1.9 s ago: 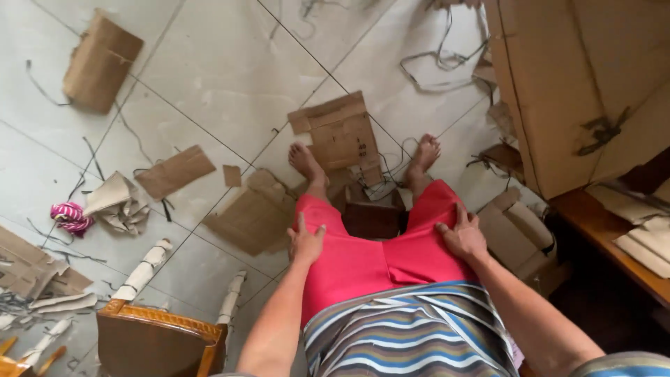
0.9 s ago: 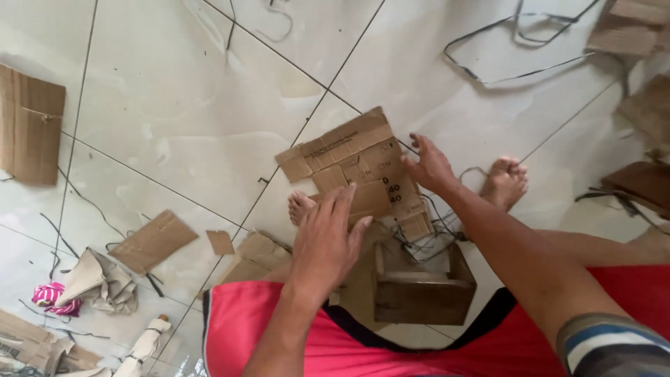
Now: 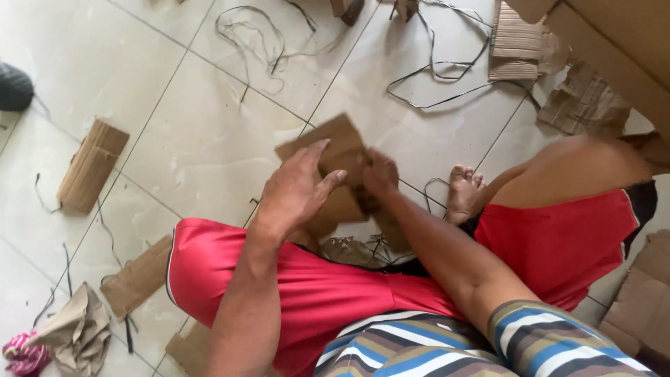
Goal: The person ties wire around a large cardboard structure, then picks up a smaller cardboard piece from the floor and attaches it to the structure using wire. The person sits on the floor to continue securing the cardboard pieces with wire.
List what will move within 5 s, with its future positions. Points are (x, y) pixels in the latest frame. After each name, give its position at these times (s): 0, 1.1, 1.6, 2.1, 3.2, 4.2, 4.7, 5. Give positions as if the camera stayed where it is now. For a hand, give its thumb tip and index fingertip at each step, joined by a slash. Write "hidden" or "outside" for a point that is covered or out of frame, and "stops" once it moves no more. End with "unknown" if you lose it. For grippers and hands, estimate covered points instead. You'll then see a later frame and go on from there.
torn printed cardboard piece: (335, 173) (444, 19) (427, 85) (450, 89) (540, 78) (550, 180) (637, 202) (635, 209)
left hand: (341, 175)/(325, 141) (503, 144)/(467, 76) (438, 54)/(447, 53) (412, 67)/(413, 82) (452, 114)/(461, 112) outside outside outside
right hand: (359, 153)/(364, 160) (467, 135)/(485, 117) (525, 91)/(545, 69) (579, 110)/(558, 123) (606, 140)/(578, 147) outside outside outside

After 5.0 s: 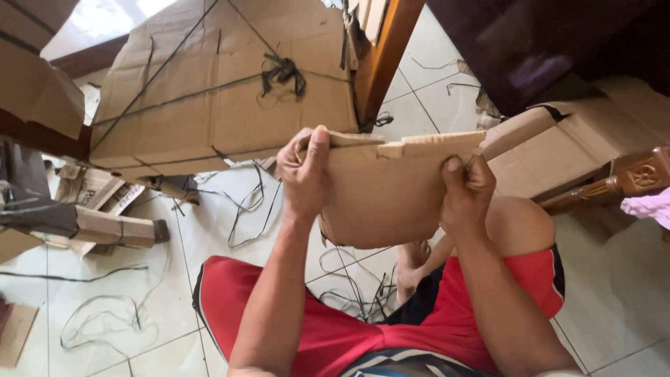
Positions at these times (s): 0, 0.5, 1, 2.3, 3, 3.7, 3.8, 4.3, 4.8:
torn printed cardboard piece: (382, 188) (391, 194) (388, 190) (404, 15) (451, 139) (431, 149) (430, 149) (421, 153) (392, 198)
creased cardboard padding sheet: (370, 19) (370, 19) (370, 19) (370, 19) (370, 19) outside outside outside hidden
left hand: (324, 131)/(331, 147) (327, 134)/(332, 170) (305, 150)/(328, 155) outside (383, 52)/(358, 37) outside outside outside (211, 133)/(214, 128)
right hand: (455, 158)/(453, 175) (441, 149)/(440, 161) (454, 147)/(445, 165) outside (455, 122)/(474, 106) (446, 121)/(457, 109) (445, 122)/(456, 109) (434, 128)/(447, 112) (391, 170)/(398, 170)

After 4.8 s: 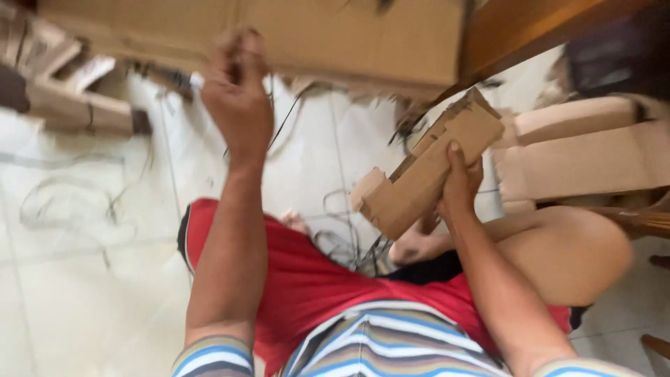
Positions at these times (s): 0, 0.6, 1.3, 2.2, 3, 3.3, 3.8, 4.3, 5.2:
torn printed cardboard piece: (429, 165) (374, 187) (380, 210) stops
length of black tying cord: (285, 120) (285, 120) (241, 151) (316, 164) (356, 163) (355, 153) (413, 168) (465, 176) (499, 166)
left hand: (252, 41)/(255, 30) (58, 95)/(69, 89) (70, 76)/(87, 72) (342, 131)/(358, 127) (367, 126)/(370, 146) (360, 104)/(370, 128) (395, 139)/(396, 137) (408, 135)/(408, 156) (418, 139)/(421, 162)
right hand: (455, 144)/(459, 143) (389, 163)/(410, 144) (284, 161)/(271, 158) (364, 128)/(357, 138) (402, 117)/(397, 122) (409, 129)/(400, 124) (438, 123)/(432, 139) (484, 112)/(464, 146) (482, 110)/(462, 114)

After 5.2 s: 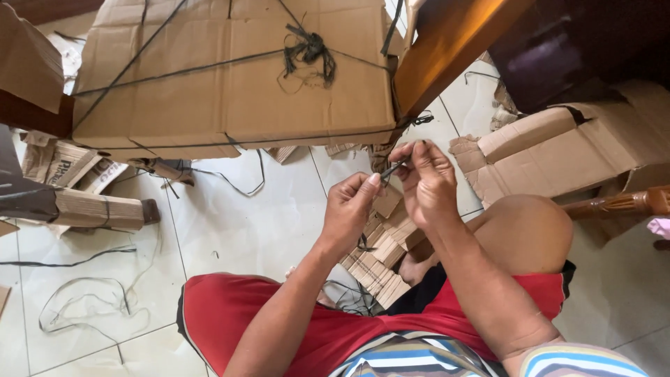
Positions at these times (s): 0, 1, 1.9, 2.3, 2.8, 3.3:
length of black tying cord: (388, 172) (388, 177) (393, 130) (394, 123) (394, 105) (373, 142)
creased cardboard padding sheet: (412, 13) (412, 13) (412, 13) (412, 13) outside outside
left hand: (377, 174)/(385, 192) (369, 178)/(374, 191) (381, 150)/(391, 145) (391, 100)/(397, 93) (401, 15)/outside outside
right hand: (421, 143)/(407, 149) (410, 161)/(418, 170) (388, 159)/(374, 158) (390, 137)/(381, 144) (396, 106)/(387, 114) (391, 86)/(384, 90)

